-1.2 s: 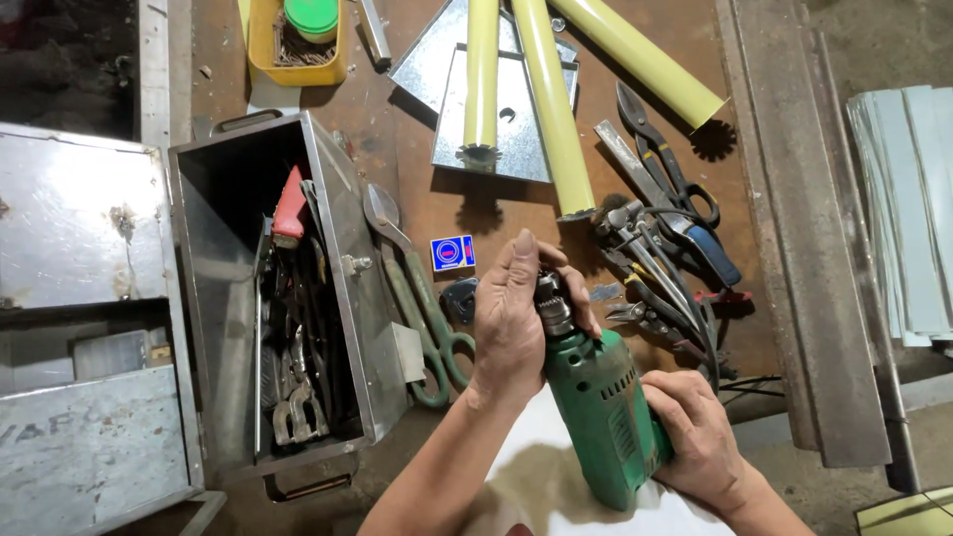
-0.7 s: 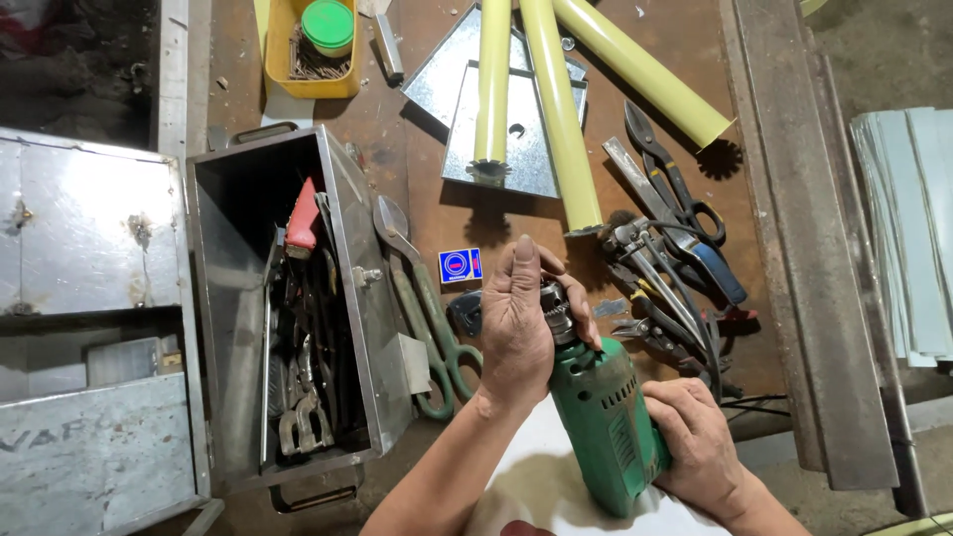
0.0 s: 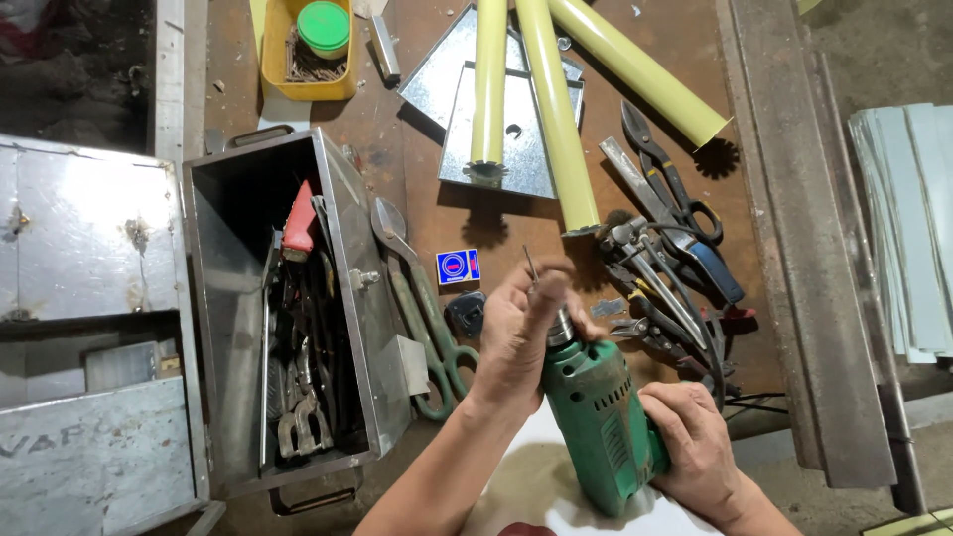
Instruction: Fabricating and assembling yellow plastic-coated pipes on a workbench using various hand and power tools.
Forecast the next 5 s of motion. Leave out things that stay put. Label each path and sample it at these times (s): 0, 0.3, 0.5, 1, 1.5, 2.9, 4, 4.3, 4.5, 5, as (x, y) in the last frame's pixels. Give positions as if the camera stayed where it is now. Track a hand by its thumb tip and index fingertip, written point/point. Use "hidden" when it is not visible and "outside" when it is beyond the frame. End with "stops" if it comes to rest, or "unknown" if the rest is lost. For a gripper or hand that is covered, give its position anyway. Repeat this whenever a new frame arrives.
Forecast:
green electric drill: (596, 414) (592, 405) (591, 406) (591, 399) (587, 395) (548, 352) stops
chuck key tied to black power cord: hidden hidden hidden hidden hidden (636, 244) (584, 308) (586, 301) (577, 297) (572, 286)
left hand: (526, 282)/(560, 260) (596, 307)/(577, 325) (597, 312)/(572, 330) (596, 297)/(581, 317) (588, 285)/(578, 308) (532, 252)/(543, 278) (565, 298)/(564, 298) (566, 298)/(565, 301) (551, 281)/(559, 285) (553, 280)/(570, 290)
right hand: (633, 440)/(638, 394) (632, 440)/(636, 385) (636, 440)/(635, 397) (631, 437)/(629, 394) (633, 430)/(633, 392) (646, 259)/(644, 236) (595, 312)/(585, 289) (589, 324)/(584, 305) (592, 305)/(591, 293) (583, 281)/(578, 285)

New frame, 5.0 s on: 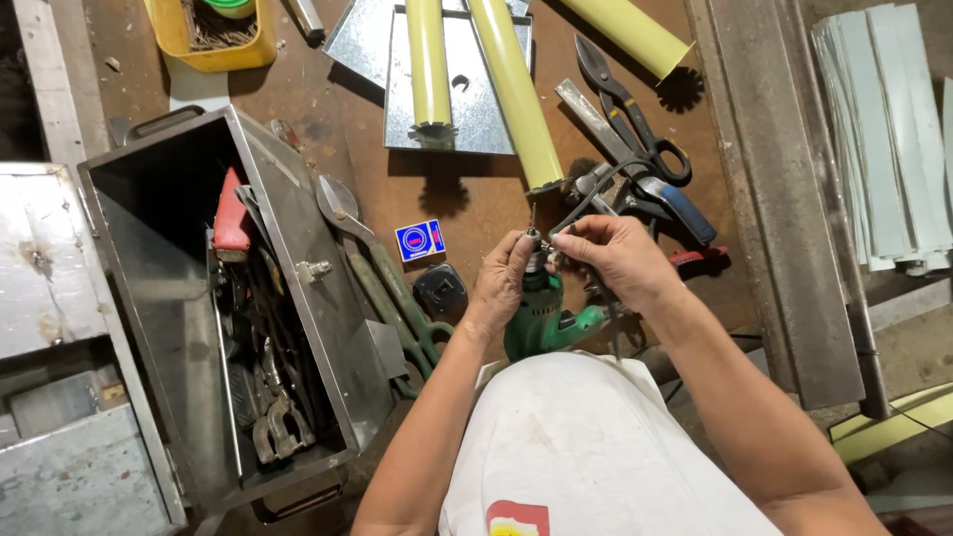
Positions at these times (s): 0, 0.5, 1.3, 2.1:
left hand: (528, 239)/(548, 247) (523, 237)/(546, 247) (542, 237)/(539, 245) (502, 249)/(515, 263)
right hand: (561, 238)/(556, 242) (556, 242)/(552, 245) (550, 239)/(548, 236) (520, 290)/(533, 259)

